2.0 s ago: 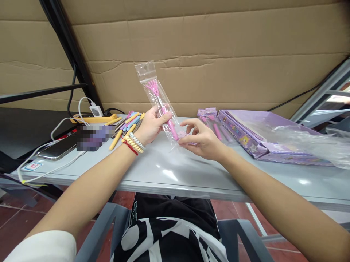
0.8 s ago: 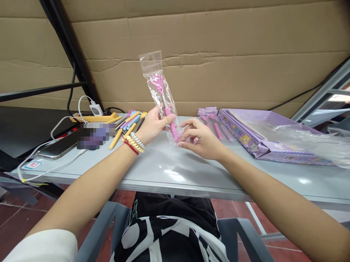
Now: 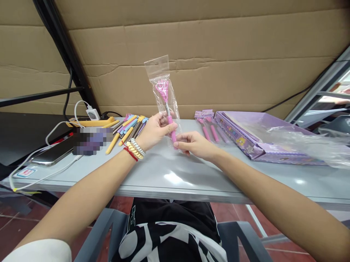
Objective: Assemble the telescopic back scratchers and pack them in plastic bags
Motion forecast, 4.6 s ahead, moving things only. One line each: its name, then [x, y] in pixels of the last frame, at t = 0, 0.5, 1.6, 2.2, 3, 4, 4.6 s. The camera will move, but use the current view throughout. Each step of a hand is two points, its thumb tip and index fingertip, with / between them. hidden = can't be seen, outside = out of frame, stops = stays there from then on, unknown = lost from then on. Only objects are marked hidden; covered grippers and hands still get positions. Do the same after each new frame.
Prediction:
pink back scratcher in clear plastic bag: [167, 106] [185, 104] [188, 117] [188, 116] [170, 108] [176, 136] [175, 140]
purple paper label card: hidden hidden hidden hidden [180, 139] [201, 123] [201, 122]
left hand: [181, 124]/[175, 116] [186, 139]/[185, 136] [186, 144]/[178, 143] [183, 143]/[179, 140] [165, 137]/[162, 134] [164, 157]/[160, 152] [164, 158]/[160, 153]
right hand: [173, 146]/[176, 148] [176, 137]/[179, 143] [177, 142]/[185, 150] [179, 136]/[186, 146] [184, 142]/[188, 141] [201, 127]/[206, 130] [207, 126]/[205, 125]

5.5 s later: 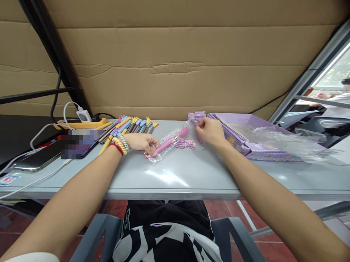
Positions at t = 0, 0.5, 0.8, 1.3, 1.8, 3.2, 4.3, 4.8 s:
right hand: [200, 129]/[200, 129] [202, 126]/[203, 127] [203, 127]/[204, 127] [206, 127]/[206, 125] [204, 126]/[205, 124] [207, 127]/[203, 121] [204, 125]/[206, 125] [209, 129]/[202, 121]

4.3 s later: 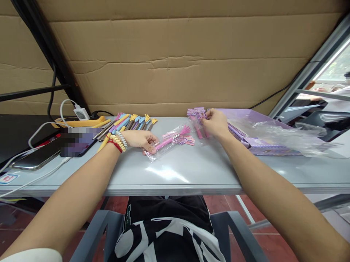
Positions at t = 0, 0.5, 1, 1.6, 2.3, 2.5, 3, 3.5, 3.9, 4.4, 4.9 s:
pink back scratcher in clear plastic bag: [171, 138] [171, 138] [171, 138] [171, 138] [171, 138] [171, 138] [171, 138] [171, 138] [176, 114] [153, 101] [166, 106]
purple paper label card: [201, 115] [202, 117] [202, 117] [199, 118] [196, 120] [195, 121] [194, 121] [194, 121] [194, 89] [142, 67] [161, 73]
left hand: [157, 157]/[153, 152] [158, 157]/[152, 151] [157, 157]/[153, 152] [158, 156]/[153, 151] [157, 156]/[152, 151] [157, 156]/[152, 151] [158, 156]/[152, 151] [158, 157]/[153, 151] [160, 145]/[157, 141] [171, 135]/[165, 130] [173, 144]/[174, 141]
right hand: [203, 121]/[205, 120] [208, 125]/[201, 117] [205, 124]/[203, 120] [203, 125]/[198, 123] [200, 128]/[197, 121] [200, 129]/[195, 123] [195, 128]/[195, 121] [197, 128]/[198, 129] [198, 113]/[207, 105] [173, 143]/[173, 138] [169, 143]/[177, 147]

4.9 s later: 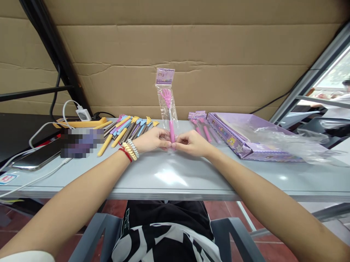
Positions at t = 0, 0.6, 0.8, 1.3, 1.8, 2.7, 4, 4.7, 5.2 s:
pink back scratcher in clear plastic bag: [168, 109] [172, 109] [174, 107] [214, 119] [212, 123] [208, 120] stops
purple paper label card: [165, 76] [165, 80] [162, 86] [200, 112] [204, 111] stops
yellow-claw telescopic back scratcher: [153, 127] [153, 127] [153, 127] [153, 127] [153, 127] [153, 127] [153, 129] [182, 127] [180, 124]
left hand: [175, 147]/[176, 145] [175, 144]/[186, 135] [175, 142]/[183, 131] [168, 138]/[167, 131] [168, 143]/[168, 137] [165, 142]/[166, 139] [152, 136]/[147, 140] [164, 134]/[162, 136] [161, 130]/[160, 134]
right hand: [171, 146]/[179, 151] [170, 145]/[181, 148] [180, 139]/[190, 144] [208, 123]/[210, 133] [211, 134]/[214, 134] [212, 138]/[211, 138] [190, 141]/[189, 142] [185, 137]/[186, 137] [187, 129]/[193, 136]

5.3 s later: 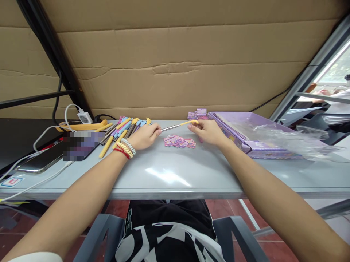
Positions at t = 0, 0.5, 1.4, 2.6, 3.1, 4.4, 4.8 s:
yellow-claw telescopic back scratcher: [178, 125] [179, 125] [198, 121] [199, 109] [191, 102] [187, 111] [177, 115]
left hand: [160, 131]/[159, 134] [162, 134]/[158, 138] [156, 128]/[153, 127] [117, 114]/[120, 118] [110, 113]/[111, 113] [125, 114]/[121, 117] [140, 116]/[137, 118]
right hand: [188, 126]/[193, 132] [192, 124]/[195, 130] [193, 116]/[185, 121] [308, 98]/[291, 106] [284, 100]/[273, 99] [254, 102]/[249, 96] [203, 111]/[204, 106]

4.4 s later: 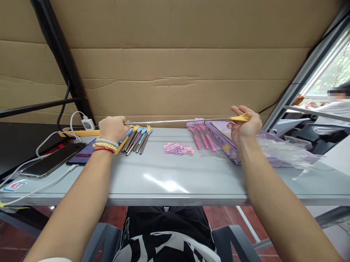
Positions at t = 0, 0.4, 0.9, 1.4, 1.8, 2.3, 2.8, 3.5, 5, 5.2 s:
yellow-claw telescopic back scratcher: [186, 120] [177, 124] [172, 134] [190, 131] [201, 132] [200, 133] [200, 134] [199, 133] [200, 135] [200, 136]
yellow handle grip: [108, 153] [108, 153] [108, 153] [108, 153] [108, 153] hidden hidden [153, 134] [158, 140] [157, 141]
left hand: [127, 122]/[123, 124] [142, 124]/[139, 126] [159, 133]/[155, 134] [171, 140]/[162, 144] [160, 135]/[154, 133] [126, 131]/[119, 132] unknown
right hand: [245, 114]/[240, 108] [200, 121]/[201, 116] [180, 137]/[180, 132] [192, 132]/[188, 131] [192, 126]/[184, 131] [188, 129]/[184, 135] [188, 129]/[184, 136] [195, 123]/[183, 132] [196, 133]/[186, 134] [196, 135]/[185, 136]

